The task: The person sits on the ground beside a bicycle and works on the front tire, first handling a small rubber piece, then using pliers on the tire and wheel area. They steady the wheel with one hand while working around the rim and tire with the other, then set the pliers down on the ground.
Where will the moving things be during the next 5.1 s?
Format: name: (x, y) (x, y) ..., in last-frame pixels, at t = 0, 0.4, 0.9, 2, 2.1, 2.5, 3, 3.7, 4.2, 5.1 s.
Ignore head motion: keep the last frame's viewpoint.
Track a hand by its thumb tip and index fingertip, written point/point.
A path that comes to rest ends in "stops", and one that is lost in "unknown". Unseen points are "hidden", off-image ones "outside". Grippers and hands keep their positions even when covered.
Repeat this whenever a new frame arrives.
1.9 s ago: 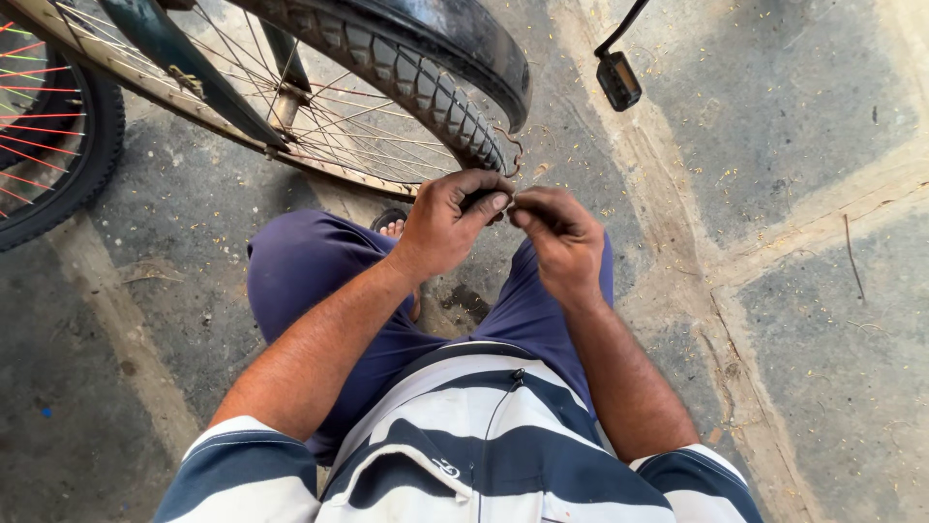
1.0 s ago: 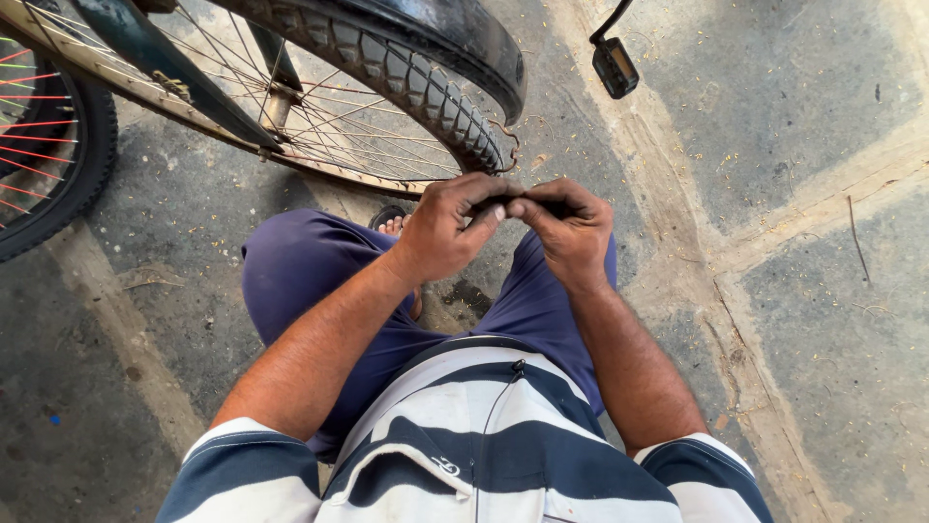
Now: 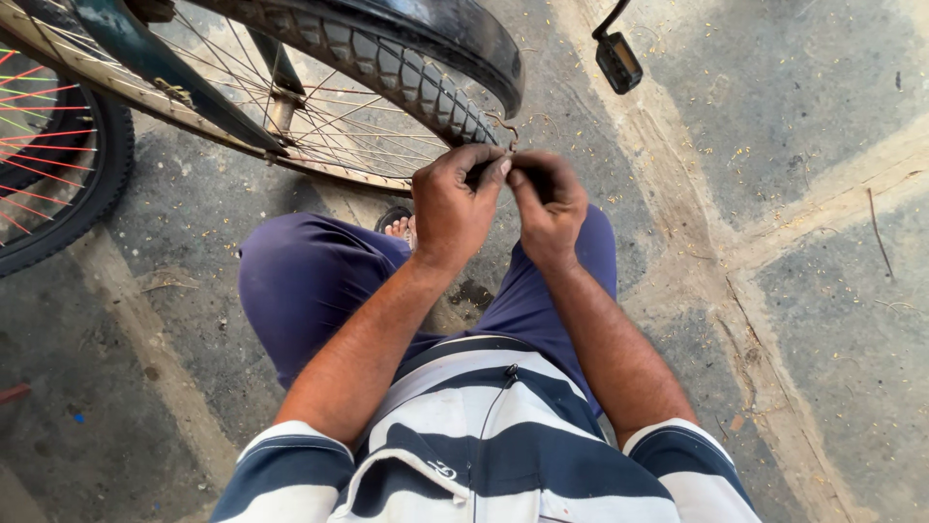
black bicycle mudguard: (428, 19) (428, 19) (428, 19) outside (368, 2) (384, 22) (386, 36) (379, 51) (369, 52) (456, 110)
left hand: (504, 160)/(498, 149) (502, 171)/(505, 150) (510, 173)/(514, 146) (501, 223)/(506, 180) (496, 224)/(495, 207) (503, 233)/(509, 151) (524, 244)/(500, 150) (516, 245)/(501, 159) (519, 222)/(518, 177) (511, 145)/(496, 141)
right hand: (515, 173)/(521, 156) (509, 175)/(529, 156) (508, 178)/(532, 167) (496, 120)/(524, 37) (504, 125)/(520, 56) (526, 182)/(534, 115) (527, 188)/(530, 123) (508, 207)/(527, 137) (501, 203)/(515, 136) (601, 288)/(608, 277)

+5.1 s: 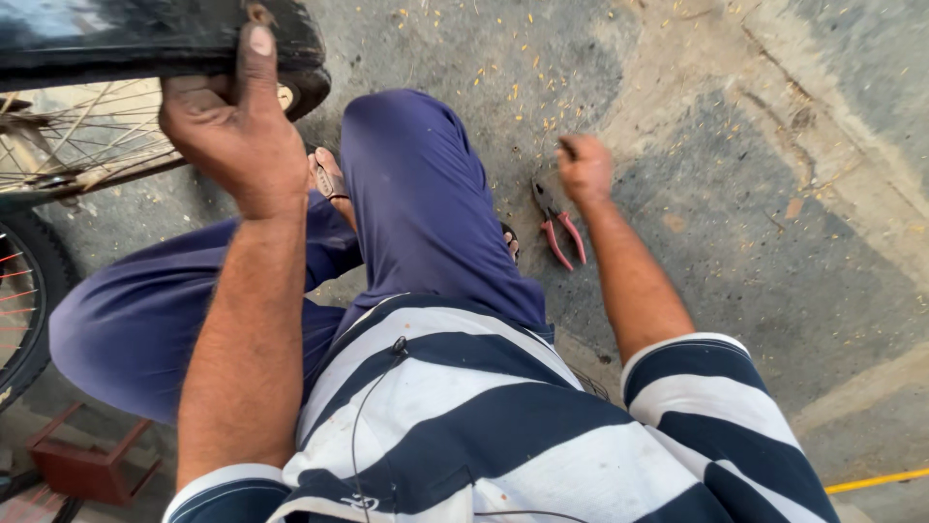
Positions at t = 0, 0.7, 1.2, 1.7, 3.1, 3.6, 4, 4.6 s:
black bicycle mudguard: (131, 32) (145, 40) (123, 40) (36, 14) outside outside outside outside
left hand: (256, 38)/(241, 41) (254, 40)/(235, 36) (267, 43)/(251, 55) (291, 20)/(275, 16) (289, 14)/(281, 12) (290, 14)/(279, 9) (291, 10)/(278, 6) (284, 17)/(270, 12)
right hand: (548, 135)/(551, 116) (457, 155)/(463, 150) (454, 153)/(454, 148) (436, 151)/(447, 131) outside outside outside outside

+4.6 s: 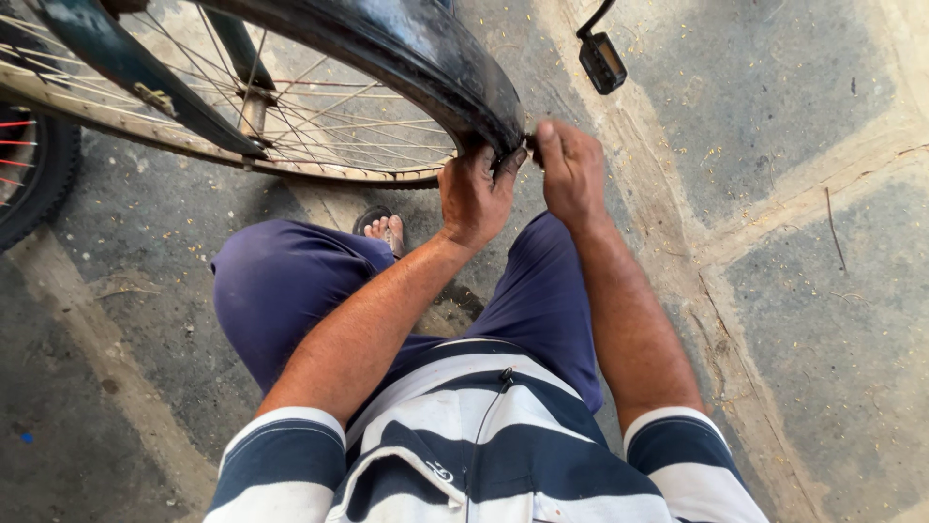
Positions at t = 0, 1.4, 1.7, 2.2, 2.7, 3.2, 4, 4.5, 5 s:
red-handled pliers: hidden hidden hidden hidden hidden (651, 273) (590, 190) (588, 203) (589, 188)
black bicycle mudguard: (399, 44) (379, 42) (375, 42) (407, 80) (381, 63) (379, 66) (376, 48) (372, 42) (378, 55)
left hand: (525, 150)/(512, 143) (513, 160)/(506, 153) (516, 155)/(509, 153) (503, 147)/(499, 157) (508, 163)/(500, 166) (513, 200)/(505, 188) (516, 193)/(506, 185) stops
right hand: (538, 124)/(532, 150) (525, 137)/(521, 155) (522, 133)/(527, 142) (607, 207)/(617, 207) (552, 346)/(571, 332) (622, 293)/(629, 269) (607, 223)/(614, 185) (610, 249)/(623, 230) (639, 214)/(649, 190)

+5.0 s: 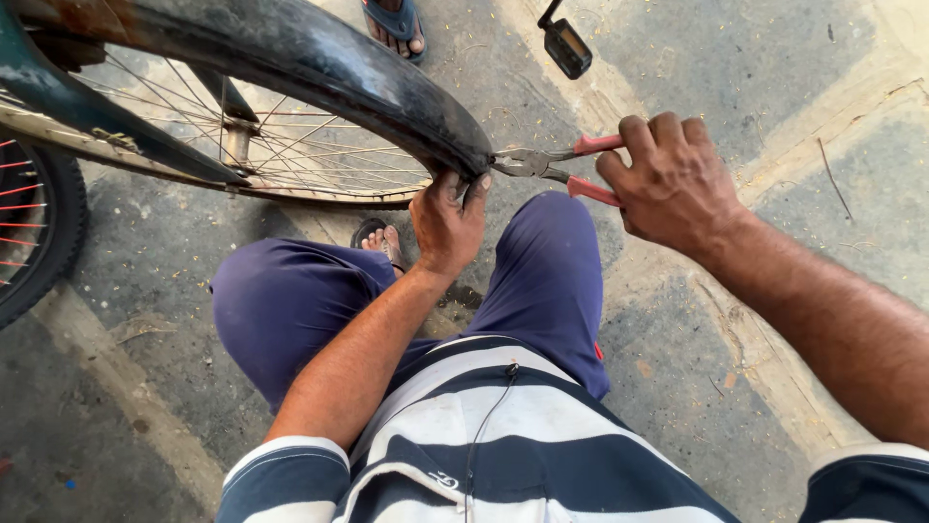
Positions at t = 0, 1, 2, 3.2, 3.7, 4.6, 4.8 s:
red-handled pliers: (559, 166) (556, 162) (553, 162) (558, 176) (519, 185) (508, 188) (509, 169)
black bicycle mudguard: (334, 67) (326, 64) (324, 58) (345, 70) (344, 56) (336, 41) (387, 63)
left hand: (487, 177)/(475, 175) (489, 172)/(478, 165) (485, 167)/(473, 158) (486, 165)/(473, 158) (484, 152)/(477, 145) stops
right hand: (612, 185)/(618, 160) (596, 199)/(591, 145) (610, 196)/(585, 136) (605, 218)/(579, 158) (504, 223)/(511, 192) (488, 247)/(505, 216) (495, 191)/(503, 153)

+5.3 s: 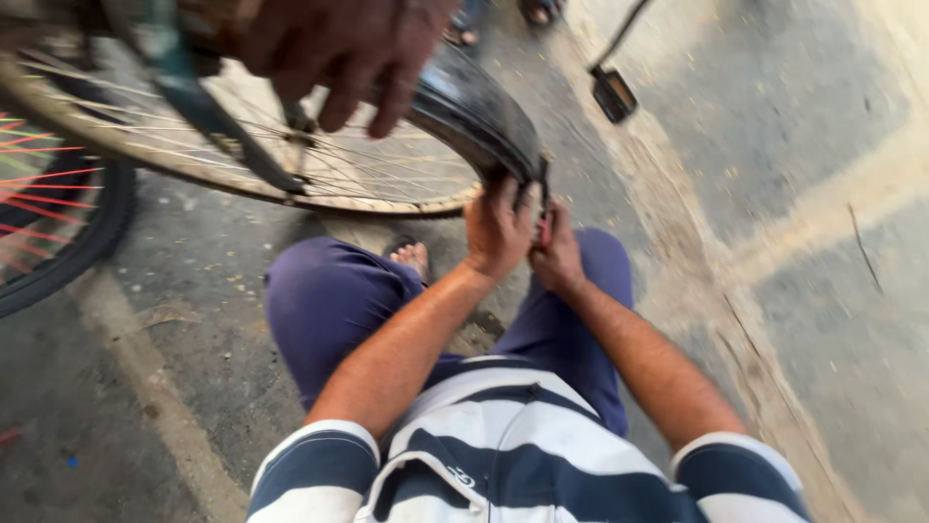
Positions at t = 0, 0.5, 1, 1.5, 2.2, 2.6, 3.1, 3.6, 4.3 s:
red-handled pliers: (544, 206) (543, 205) (544, 203) (541, 199) (536, 193) (535, 211) (544, 200) (541, 216) (560, 243)
black bicycle mudguard: (457, 99) (475, 88) (475, 74) (496, 100) (396, 72) (394, 64) (400, 68) (399, 65) (394, 28)
left hand: (534, 185)/(529, 176) (533, 179)/(526, 175) (530, 171)/(522, 160) (532, 173)/(523, 165) (527, 185)/(520, 179) (528, 183)/(520, 176) (530, 184)/(522, 179) (529, 186)/(522, 175) (348, 127)/(337, 117)
right hand: (532, 232)/(545, 193) (519, 253)/(537, 216) (511, 255)/(528, 234) (510, 229)/(527, 194) (519, 206)/(544, 150) (516, 242)/(527, 225) (529, 224)/(545, 191) (521, 263)/(538, 248) (532, 263)/(539, 250)

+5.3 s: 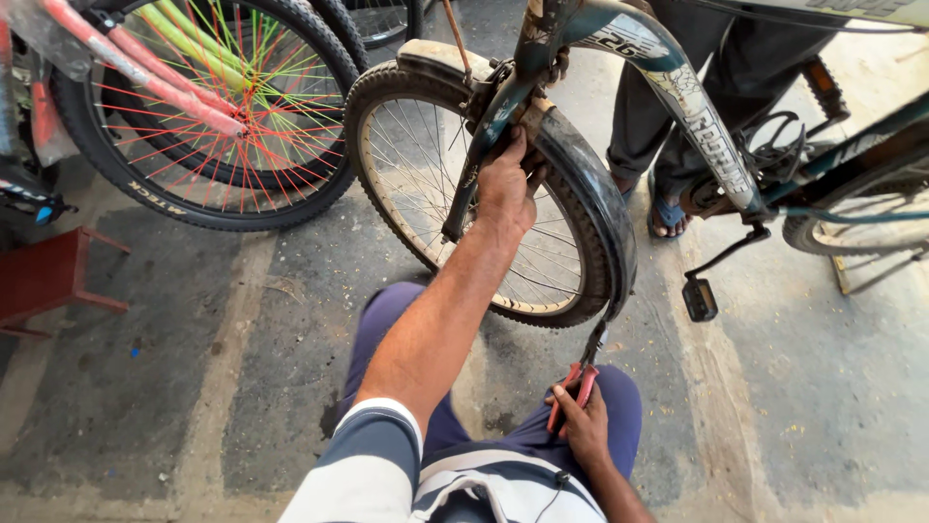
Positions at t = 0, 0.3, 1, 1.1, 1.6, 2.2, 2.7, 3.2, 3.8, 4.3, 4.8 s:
red-handled pliers: (584, 370) (576, 365) (510, 343) (508, 343) (579, 272) (423, 160) (507, 238) (643, 195) (654, 201) (658, 202) (664, 197)
black bicycle mudguard: (584, 167) (584, 163) (567, 161) (571, 165) (569, 160) (570, 166) (592, 191) (588, 174) (601, 178) (598, 176) (605, 175)
dark teal bicycle: (704, 123) (704, 123) (659, 119) (661, 123) (659, 128) (665, 124) (702, 140) (707, 133) (715, 131) (711, 136) (706, 133)
left hand: (522, 126)/(525, 127) (526, 135)/(534, 136) (435, 62)/(406, 19) (434, 72)/(407, 23) (429, 28)/(425, 36) (444, 6)/(443, 21) (496, 26)/(473, 50) (492, 20)/(476, 50) (457, 39)/(450, 3) (503, 154)/(513, 59) (483, 96)/(466, 59)
right hand: (555, 379)/(560, 374) (546, 376)/(554, 374) (484, 368)/(493, 356) (485, 372)/(498, 353) (555, 293)/(575, 279) (436, 189)/(432, 166) (502, 251)/(519, 235) (576, 250)/(626, 217) (587, 259)/(631, 222) (590, 256)/(632, 220) (601, 254)/(641, 210)

